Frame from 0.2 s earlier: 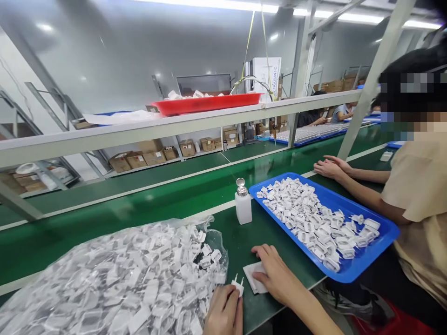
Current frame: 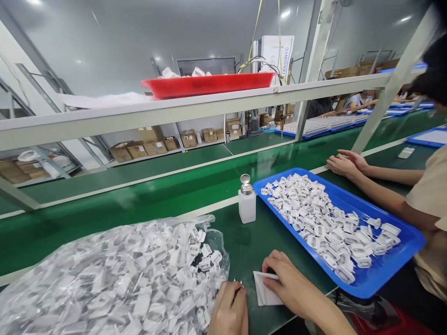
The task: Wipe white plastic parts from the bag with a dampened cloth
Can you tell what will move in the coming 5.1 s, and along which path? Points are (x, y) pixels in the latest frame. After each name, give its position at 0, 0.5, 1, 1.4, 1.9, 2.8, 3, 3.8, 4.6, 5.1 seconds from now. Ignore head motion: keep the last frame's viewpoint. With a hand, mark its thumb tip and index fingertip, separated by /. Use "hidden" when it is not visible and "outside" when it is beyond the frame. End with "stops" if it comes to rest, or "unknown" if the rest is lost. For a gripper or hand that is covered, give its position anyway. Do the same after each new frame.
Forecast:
folded white cloth: (266, 288) (289, 276) (290, 241) (290, 218) (294, 209) (295, 212) (294, 213) (288, 213) (285, 208) (285, 213)
white dispenser bottle with metal lid: (247, 204) (247, 204) (247, 204) (245, 198) (253, 192) (256, 184) (256, 184) (254, 186) (257, 195) (249, 193)
left hand: (240, 296)/(251, 293) (274, 252)/(281, 256) (274, 237)/(265, 228) (253, 201)/(240, 190) (264, 197)/(274, 180) (264, 194)/(288, 173) (264, 195)/(288, 173) (262, 197)/(283, 175) (259, 203)/(265, 187) (253, 202)/(273, 180)
right hand: (269, 278)/(267, 278) (287, 260)/(288, 262) unknown

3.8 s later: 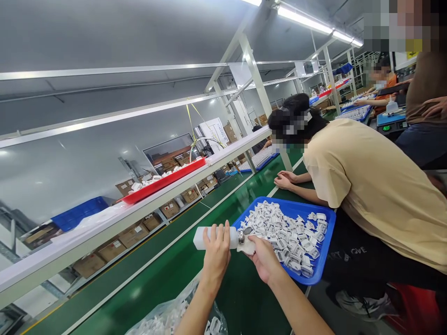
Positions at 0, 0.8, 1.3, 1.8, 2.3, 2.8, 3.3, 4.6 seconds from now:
folded white cloth: (247, 246) (245, 243) (245, 246) (246, 249) (246, 246) (258, 270) (263, 301) outside
white dispenser bottle with metal lid: (217, 237) (225, 243) (216, 244) (216, 243) (228, 244) (222, 249) stops
left hand: (221, 244)/(228, 222) (225, 249)/(225, 235) (219, 251)/(225, 227) (220, 251)/(226, 225) (232, 253)/(226, 238) (222, 243)/(216, 241) (216, 304)/(211, 292) outside
right hand: (248, 229)/(244, 231) (247, 231)/(244, 232) (247, 231)/(244, 232) (247, 233)/(244, 234) (249, 235)/(247, 234) (258, 259)/(255, 258) (265, 291)/(263, 291) outside/(250, 327)

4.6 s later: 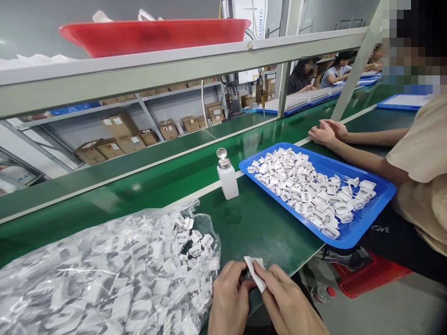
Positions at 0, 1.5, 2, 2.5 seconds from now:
white two-pin plastic plug part: (247, 274) outside outside (316, 316)
folded white cloth: (256, 271) hidden hidden (339, 313)

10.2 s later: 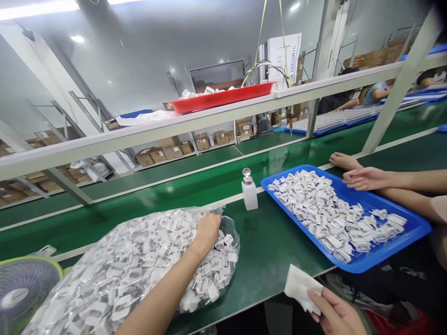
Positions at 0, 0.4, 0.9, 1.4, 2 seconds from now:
folded white cloth: (302, 288) (334, 306) (346, 302) (304, 275) (268, 252)
white two-pin plastic plug part: hidden (220, 221) (269, 260) stops
left hand: (222, 226)/(218, 223) (216, 218)/(220, 222) (266, 249)/(278, 255) (270, 264)/(265, 253) (263, 264)/(270, 255)
right hand: (307, 289)/(299, 281) (353, 302)/(358, 287) (354, 300)/(343, 290) (306, 276)/(303, 268) (274, 264)/(266, 244)

